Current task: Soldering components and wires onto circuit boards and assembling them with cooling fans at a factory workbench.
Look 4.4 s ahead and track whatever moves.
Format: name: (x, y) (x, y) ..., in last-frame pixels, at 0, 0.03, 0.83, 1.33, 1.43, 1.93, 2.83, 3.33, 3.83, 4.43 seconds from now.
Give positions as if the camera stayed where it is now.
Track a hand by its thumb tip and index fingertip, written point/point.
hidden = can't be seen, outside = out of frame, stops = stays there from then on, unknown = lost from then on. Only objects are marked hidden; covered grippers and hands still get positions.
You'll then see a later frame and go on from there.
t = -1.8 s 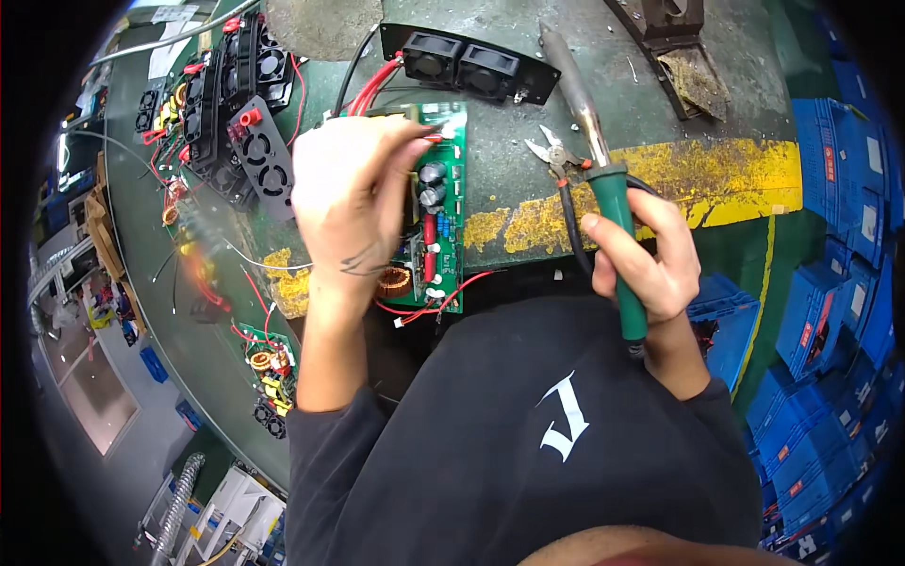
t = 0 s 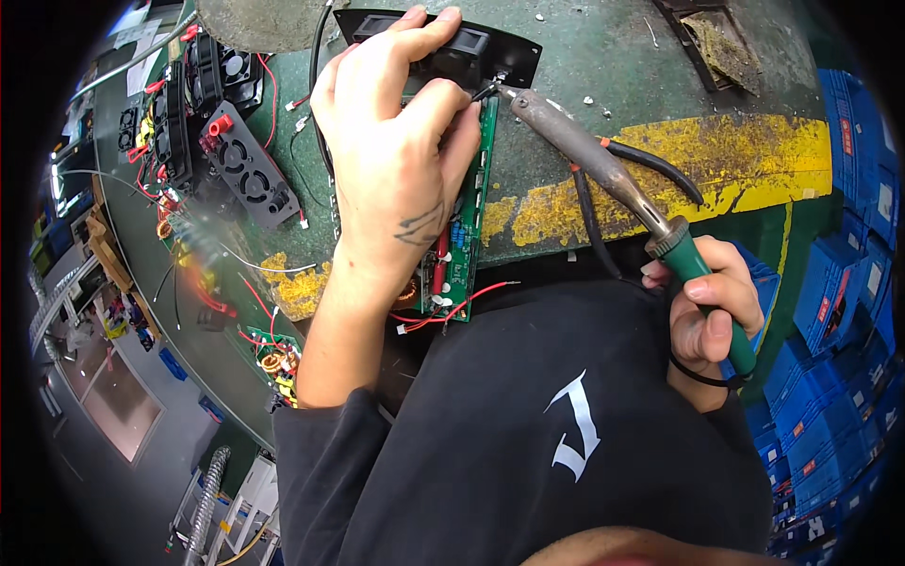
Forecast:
green-handled soldering iron: (648, 215) (647, 214) (642, 209) (651, 210) (646, 213) (642, 210) (654, 203) (695, 218) (709, 217) (728, 218)
black panel with two cooling fans: (445, 50) (446, 50) (441, 50) (447, 46) (435, 51) (435, 53) (428, 58) (453, 47) (443, 48) (440, 48)
left hand: (472, 106)/(464, 98) (474, 106)/(466, 98) (456, 124)/(460, 100) (469, 121)/(467, 100) (483, 111)/(465, 103) (489, 104)/(468, 101) (472, 105)/(460, 101) stops
right hand: (720, 331)/(692, 281) (721, 329)/(692, 279) (711, 319)/(681, 276) (724, 321)/(689, 279) (723, 324)/(687, 282) (713, 315)/(686, 286) (733, 291)/(701, 273) (770, 333)/(736, 303) (780, 323)/(748, 296) (788, 322)/(760, 288)

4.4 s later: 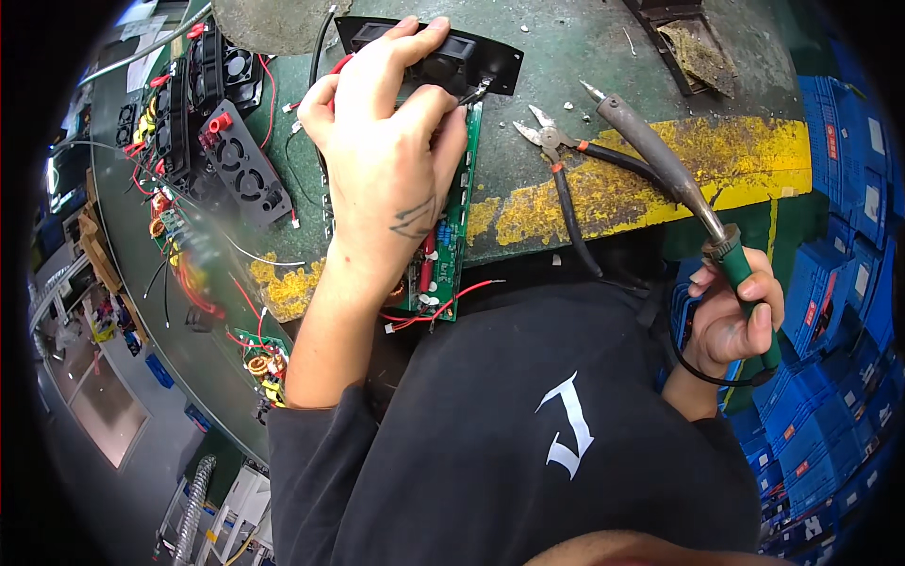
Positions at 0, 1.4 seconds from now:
short black wire: (465, 99) (422, 122)
long thick black wire: (315, 64) (349, 71)
left hand: (460, 114)/(454, 106) (353, 98)/(338, 83)

